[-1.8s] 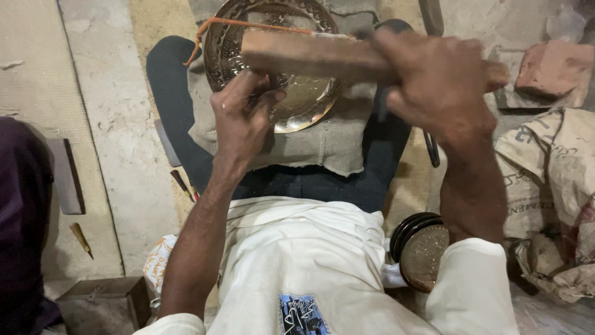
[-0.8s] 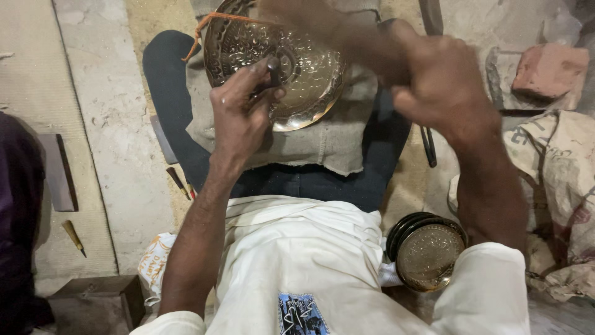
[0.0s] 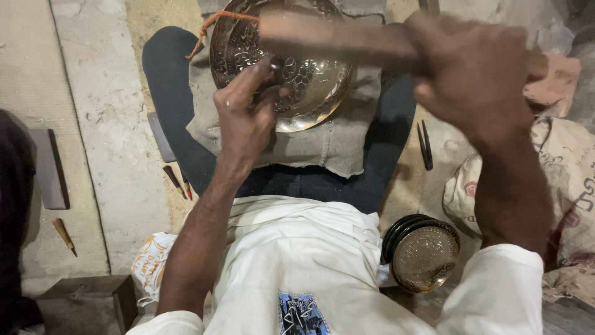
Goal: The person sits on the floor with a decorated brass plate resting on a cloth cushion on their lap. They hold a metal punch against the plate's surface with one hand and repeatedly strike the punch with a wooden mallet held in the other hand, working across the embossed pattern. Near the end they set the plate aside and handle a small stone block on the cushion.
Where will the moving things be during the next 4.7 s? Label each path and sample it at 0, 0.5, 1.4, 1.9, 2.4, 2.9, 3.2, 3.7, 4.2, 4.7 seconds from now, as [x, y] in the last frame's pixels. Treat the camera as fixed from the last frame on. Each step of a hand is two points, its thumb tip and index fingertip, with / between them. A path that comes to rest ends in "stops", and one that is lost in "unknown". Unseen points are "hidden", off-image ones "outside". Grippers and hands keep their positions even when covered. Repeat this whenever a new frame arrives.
wooden mallet stick: [390, 47] [408, 46] [420, 28] [354, 49] [351, 40] [347, 54] [353, 43] [356, 51] [359, 28] [351, 28]
left hand: [271, 82]/[279, 58] [281, 69]/[281, 50] [270, 72]/[275, 51] [272, 74]/[282, 69] [275, 74]/[278, 58] [274, 73]/[285, 67] [281, 74]/[288, 54] [279, 69]/[288, 69] [284, 80]/[275, 63] [277, 84]/[271, 61]
right hand: [428, 67]/[420, 38] [396, 100]/[429, 61] [392, 58]/[399, 5] [392, 68]/[376, 29] [372, 63]/[362, 20] [380, 74]/[372, 39] [380, 77]/[363, 30] [401, 69]/[385, 42] [383, 55]/[379, 20] [378, 67]/[365, 16]

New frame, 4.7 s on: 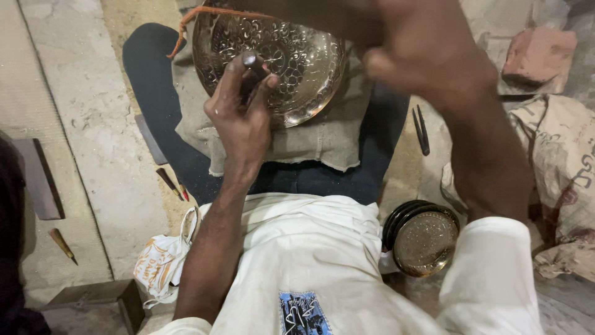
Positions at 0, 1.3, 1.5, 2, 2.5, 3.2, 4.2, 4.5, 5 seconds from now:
wooden mallet stick: [339, 14] [335, 44] [344, 42] [389, 15] [389, 117] [372, 109] [407, 112] [389, 107] [387, 107]
metal punch: [251, 69] [253, 79] [255, 73] [240, 66] [307, 88] [298, 75] [293, 75] [295, 74] [297, 72]
left hand: [267, 78]/[258, 54] [263, 75]/[270, 66] [264, 70]/[270, 65] [264, 67]/[251, 47] [299, 92]/[324, 85] [299, 78]/[316, 67] [294, 81]/[311, 62] [293, 76]/[312, 65] [305, 84]/[317, 65]
right hand: [370, 54]/[353, 1] [373, 46]/[370, 27] [365, 60]/[384, 28] [393, 70]/[414, 25] [363, 175]/[371, 155] [346, 174]/[358, 159] [361, 170]/[370, 151] [359, 176]/[372, 158] [381, 170]/[386, 157]

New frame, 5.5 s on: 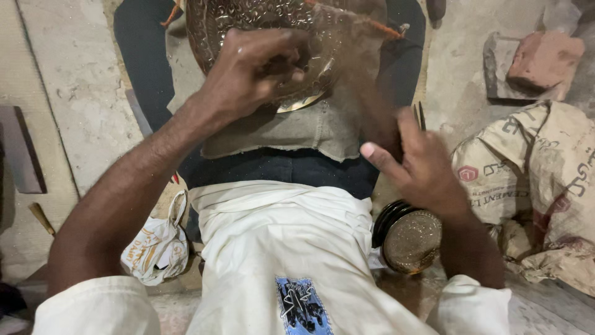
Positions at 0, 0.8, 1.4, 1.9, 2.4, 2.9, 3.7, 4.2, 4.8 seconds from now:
wooden mallet stick: [367, 102] [382, 81] [390, 83] [440, 57] [407, 49] [398, 25] [384, 30] [352, 41] [361, 22]
metal punch: [290, 56] [295, 52] [297, 54] [308, 54] [288, 46] [284, 48] [287, 48] [284, 57] [283, 49]
left hand: [312, 63]/[318, 46] [311, 61]/[320, 37] [305, 62]/[316, 47] [307, 70]/[323, 47] [296, 63]/[300, 35] [292, 60]/[297, 33] [286, 60]/[293, 40] [287, 66]/[294, 56] [284, 65]/[288, 43]
right hand: [372, 143]/[381, 130] [378, 144]/[389, 122] [385, 145]/[388, 126] [392, 100]/[423, 73] [383, 95]/[416, 59] [389, 55]/[388, 3] [405, 69]/[391, 2] [399, 73]/[390, 15] [398, 61]/[395, 12]

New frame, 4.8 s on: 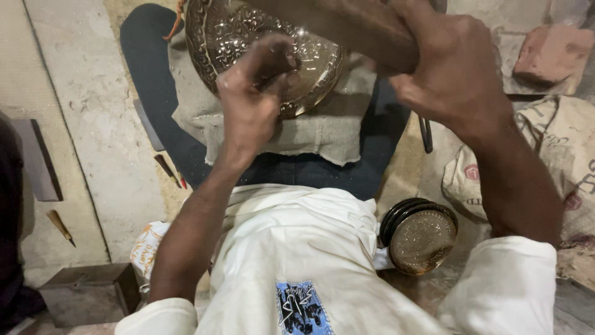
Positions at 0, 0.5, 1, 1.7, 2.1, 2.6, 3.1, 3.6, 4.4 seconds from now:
wooden mallet stick: [358, 26] [390, 17] [376, 12] [362, 14] [353, 16] [348, 29] [374, 21] [365, 11] [362, 12]
metal punch: [283, 56] [280, 54] [271, 56] [270, 66] [271, 55] [277, 59] [284, 56] [269, 56] [272, 52]
left hand: [284, 71]/[287, 50] [279, 72]/[285, 48] [281, 69]/[285, 50] [270, 68]/[281, 48] [280, 71]/[283, 49] [290, 67]/[289, 57] [285, 67]/[298, 52] [272, 64]/[282, 42] [280, 62]/[280, 41]
right hand: [396, 63]/[391, 16] [388, 44]/[367, 14] [381, 44]/[380, 18] unknown

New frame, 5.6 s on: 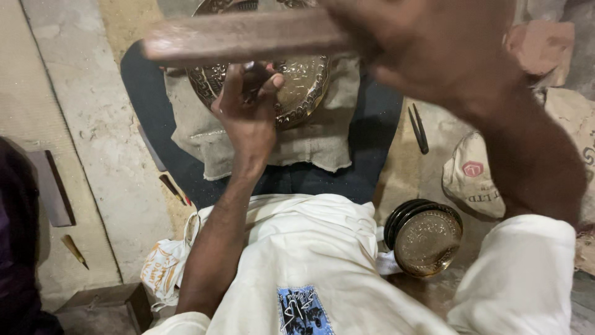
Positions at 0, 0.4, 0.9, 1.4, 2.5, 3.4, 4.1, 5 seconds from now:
wooden mallet stick: [321, 33] [314, 16] [337, 11] [326, 37] [344, 34] [453, 91] [401, 80] [453, 81]
metal punch: [252, 75] [251, 73] [247, 76] [253, 86] [258, 84] [300, 59] [296, 55] [303, 59]
left hand: [278, 72]/[266, 67] [269, 78]/[267, 67] [274, 76]/[263, 68] [265, 81]/[262, 68] [277, 79]/[271, 71] [292, 69]/[318, 50] [297, 75]/[313, 45] [299, 72]/[315, 54]
right hand: [362, 57]/[346, 6] [371, 47]/[353, 12] [338, 34]/outside [357, 46]/outside [378, 49]/[350, 6] [382, 136]/[406, 104] [391, 122]/[417, 94] [379, 138]/[407, 112]

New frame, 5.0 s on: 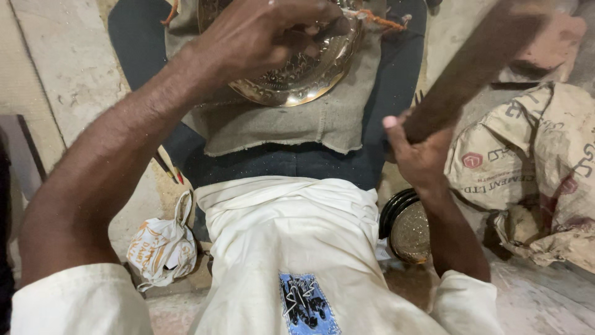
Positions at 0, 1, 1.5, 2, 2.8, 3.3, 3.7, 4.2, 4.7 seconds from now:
wooden mallet stick: [470, 67] [398, 71] [399, 51] [389, 34] [380, 45] [381, 42] [374, 43] [415, 96] [375, 97]
metal punch: [319, 30] [316, 22] [300, 23] [301, 21] [303, 22] [303, 24] [298, 22] [305, 34] [318, 36]
left hand: [313, 44]/[333, 25] [310, 41]/[329, 19] [307, 29]/[331, 4] [307, 35]/[320, 10] [308, 37]/[312, 21] [312, 36]/[320, 11] [309, 32]/[321, 8] [302, 61]/[314, 44] [306, 61]/[331, 35]
right hand: [387, 123]/[418, 97] [390, 116]/[416, 92] [406, 89]/[422, 46] [393, 55]/outside [390, 63]/[401, 15] [378, 59]/[401, 1] [370, 64]/[388, 14] [370, 153]/[388, 124] [369, 156]/[379, 142]

